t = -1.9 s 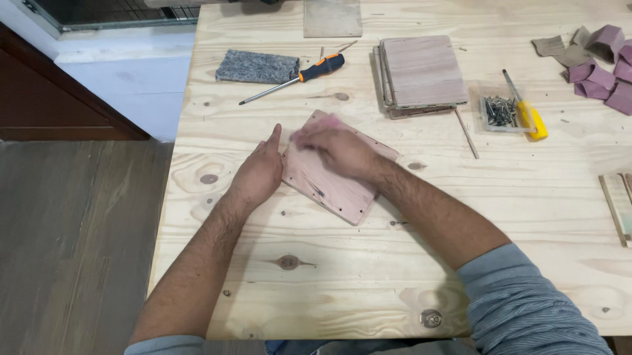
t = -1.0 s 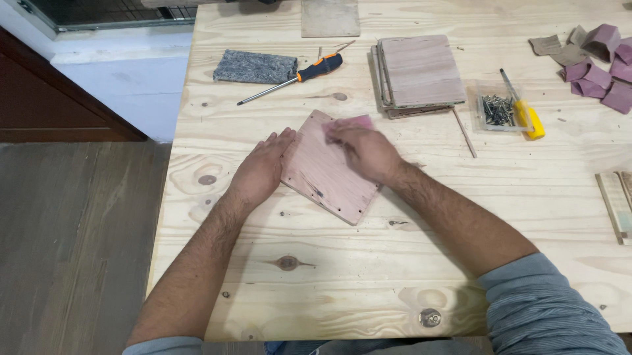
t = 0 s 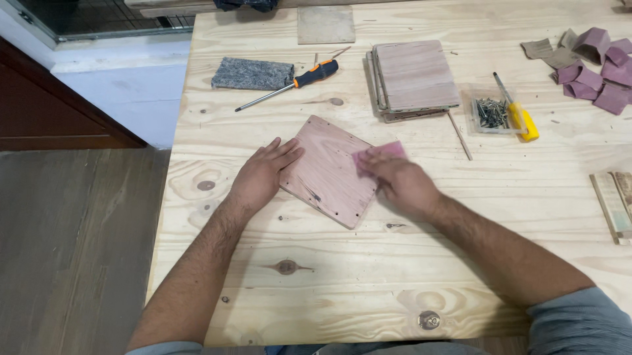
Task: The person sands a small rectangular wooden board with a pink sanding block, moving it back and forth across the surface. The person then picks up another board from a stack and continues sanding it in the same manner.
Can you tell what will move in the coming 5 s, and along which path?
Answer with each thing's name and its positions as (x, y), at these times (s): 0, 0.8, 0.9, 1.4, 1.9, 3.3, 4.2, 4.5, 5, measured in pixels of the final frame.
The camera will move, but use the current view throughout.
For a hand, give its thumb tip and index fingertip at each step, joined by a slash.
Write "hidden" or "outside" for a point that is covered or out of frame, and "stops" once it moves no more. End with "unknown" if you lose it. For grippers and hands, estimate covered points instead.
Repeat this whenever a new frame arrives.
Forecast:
pink sandpaper: (379, 157) (374, 186) (396, 166) (368, 193) (354, 211) (329, 141) (358, 146) (358, 159) (350, 198)
right hand: (374, 180)/(355, 170) (375, 210)/(354, 204) (394, 188)/(373, 176) (370, 213)/(351, 212) (354, 237)/(336, 234) (323, 161)/(306, 156) (360, 164)/(337, 156) (347, 197)/(326, 192) (352, 221)/(334, 223)

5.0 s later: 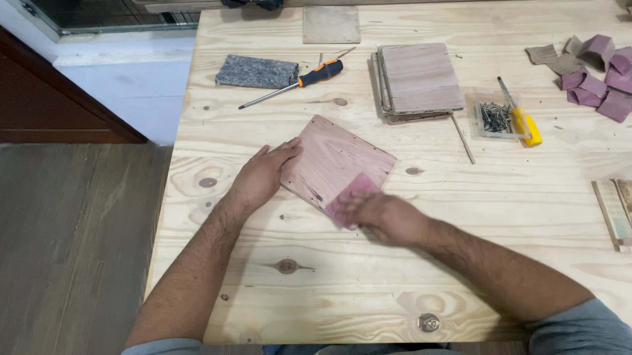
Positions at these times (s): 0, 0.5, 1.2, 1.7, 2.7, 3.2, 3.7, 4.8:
pink sandpaper: (353, 198) (401, 159) (376, 179) (370, 176) (374, 150) (338, 158) (319, 164) (318, 126)
left hand: (281, 163)/(299, 150) (282, 164)/(300, 149) (280, 163)/(298, 151) (282, 163)/(300, 150) (283, 162)/(301, 151) (281, 163)/(299, 148) (279, 161)/(290, 135) (277, 161)/(279, 134)
right hand: (354, 221)/(336, 223) (394, 180)/(379, 165) (377, 210)/(357, 205) (374, 194)/(353, 193) (370, 168)/(350, 157) (339, 178)/(318, 173) (317, 183)/(296, 179) (319, 144)/(302, 140)

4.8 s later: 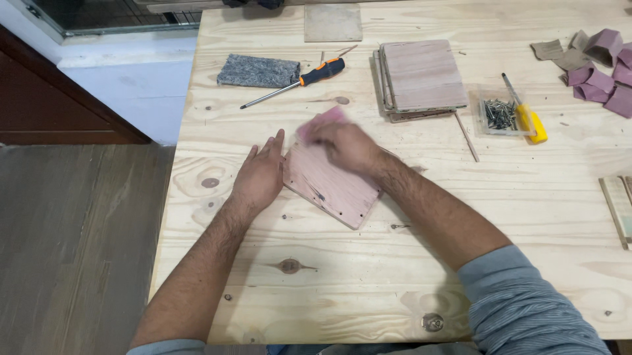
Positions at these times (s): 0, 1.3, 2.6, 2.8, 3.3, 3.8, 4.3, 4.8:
pink sandpaper: (321, 124) (389, 161) (378, 180) (395, 160) (364, 205) (371, 174) (354, 212) (372, 181)
wooden board with drilled holes: (338, 172) (338, 170) (339, 170) (339, 170) (339, 169) (339, 171) (322, 173) (331, 173)
left hand: (279, 159)/(281, 132) (288, 168)/(305, 153) (322, 192)/(312, 148) (322, 193)/(312, 148) (322, 192)/(311, 147) (321, 193)/(312, 148) (281, 164)/(273, 166) (335, 212)/(311, 170)
right hand: (322, 142)/(305, 139) (394, 184)/(375, 176) (388, 210)/(371, 203) (396, 181)/(377, 172) (369, 229)/(351, 231) (377, 198)/(357, 194) (360, 236)/(343, 232) (379, 203)/(359, 197)

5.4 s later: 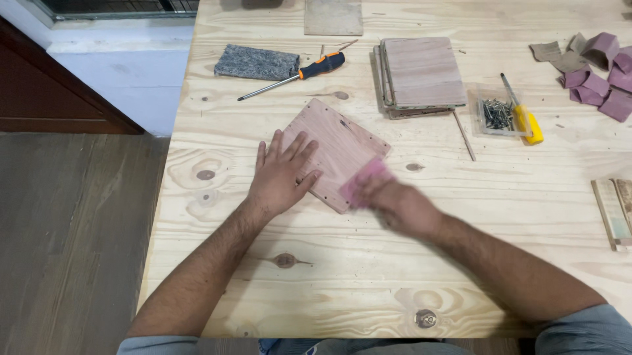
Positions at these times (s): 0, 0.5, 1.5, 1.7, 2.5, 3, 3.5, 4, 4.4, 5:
pink sandpaper: (364, 181) (386, 158) (370, 171) (381, 161) (349, 190) (341, 172) (363, 128) (343, 143) (339, 156) (345, 171)
left hand: (320, 172)/(315, 143) (318, 177)/(318, 150) (318, 177)/(318, 148) (318, 175)/(318, 148) (316, 172)/(317, 146) (305, 165)/(315, 145) (299, 160)/(305, 139) (295, 160)/(303, 139) stops
right hand: (373, 200)/(353, 194) (388, 179)/(370, 173) (374, 195)/(355, 186) (376, 180)/(360, 176) (353, 211)/(335, 209) (346, 194)/(329, 191) (357, 144)/(345, 136) (344, 159)/(326, 156) (337, 178)/(323, 180) (345, 198)/(332, 193)

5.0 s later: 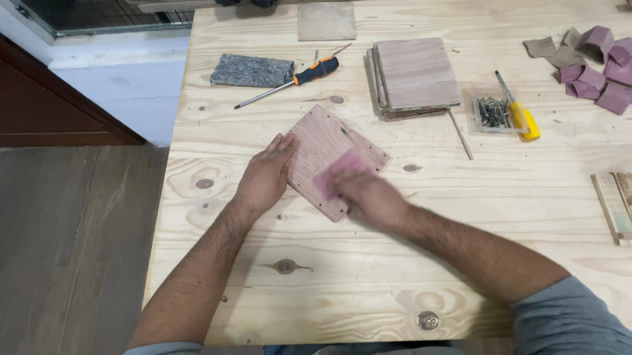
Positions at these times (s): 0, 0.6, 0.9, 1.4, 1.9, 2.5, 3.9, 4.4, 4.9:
pink sandpaper: (342, 174) (369, 174) (367, 177) (380, 153) (330, 187) (316, 170) (316, 130) (308, 159) (327, 153)
left hand: (287, 162)/(297, 143) (288, 163)/(297, 143) (288, 162)/(298, 143) (288, 162)/(297, 143) (288, 162)/(297, 144) (286, 163)/(298, 143) (265, 149)/(266, 146) stops
right hand: (343, 200)/(330, 196) (367, 200)/(357, 197) (365, 207)/(349, 204) (379, 173)/(362, 165) (336, 210)/(320, 206) (321, 190)/(304, 189) (310, 154)/(299, 149) (316, 178)/(302, 178) (333, 176)/(316, 171)

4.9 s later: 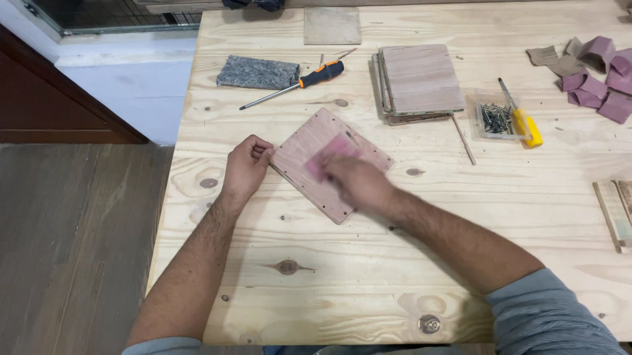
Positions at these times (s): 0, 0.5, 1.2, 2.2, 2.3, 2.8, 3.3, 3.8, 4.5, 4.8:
pink sandpaper: (331, 156) (361, 148) (377, 168) (360, 192) (386, 161) (353, 189) (351, 181) (366, 142) (355, 137) (352, 132)
left hand: (269, 151)/(271, 148) (269, 151)/(270, 148) (269, 151)/(271, 148) (310, 172)/(293, 140) (311, 172)/(292, 141) (312, 173)/(292, 140) (311, 174)/(293, 140) (312, 174)/(292, 140) (293, 161)/(291, 142) (287, 157)/(292, 142)
right hand: (336, 179)/(319, 173) (345, 195)/(331, 191) (380, 196)/(370, 188) (362, 216)/(348, 212) (385, 183)/(372, 175) (355, 213)/(341, 213) (351, 208)/(342, 206) (366, 165)/(352, 155) (349, 157)/(336, 150) (351, 147)/(337, 143)

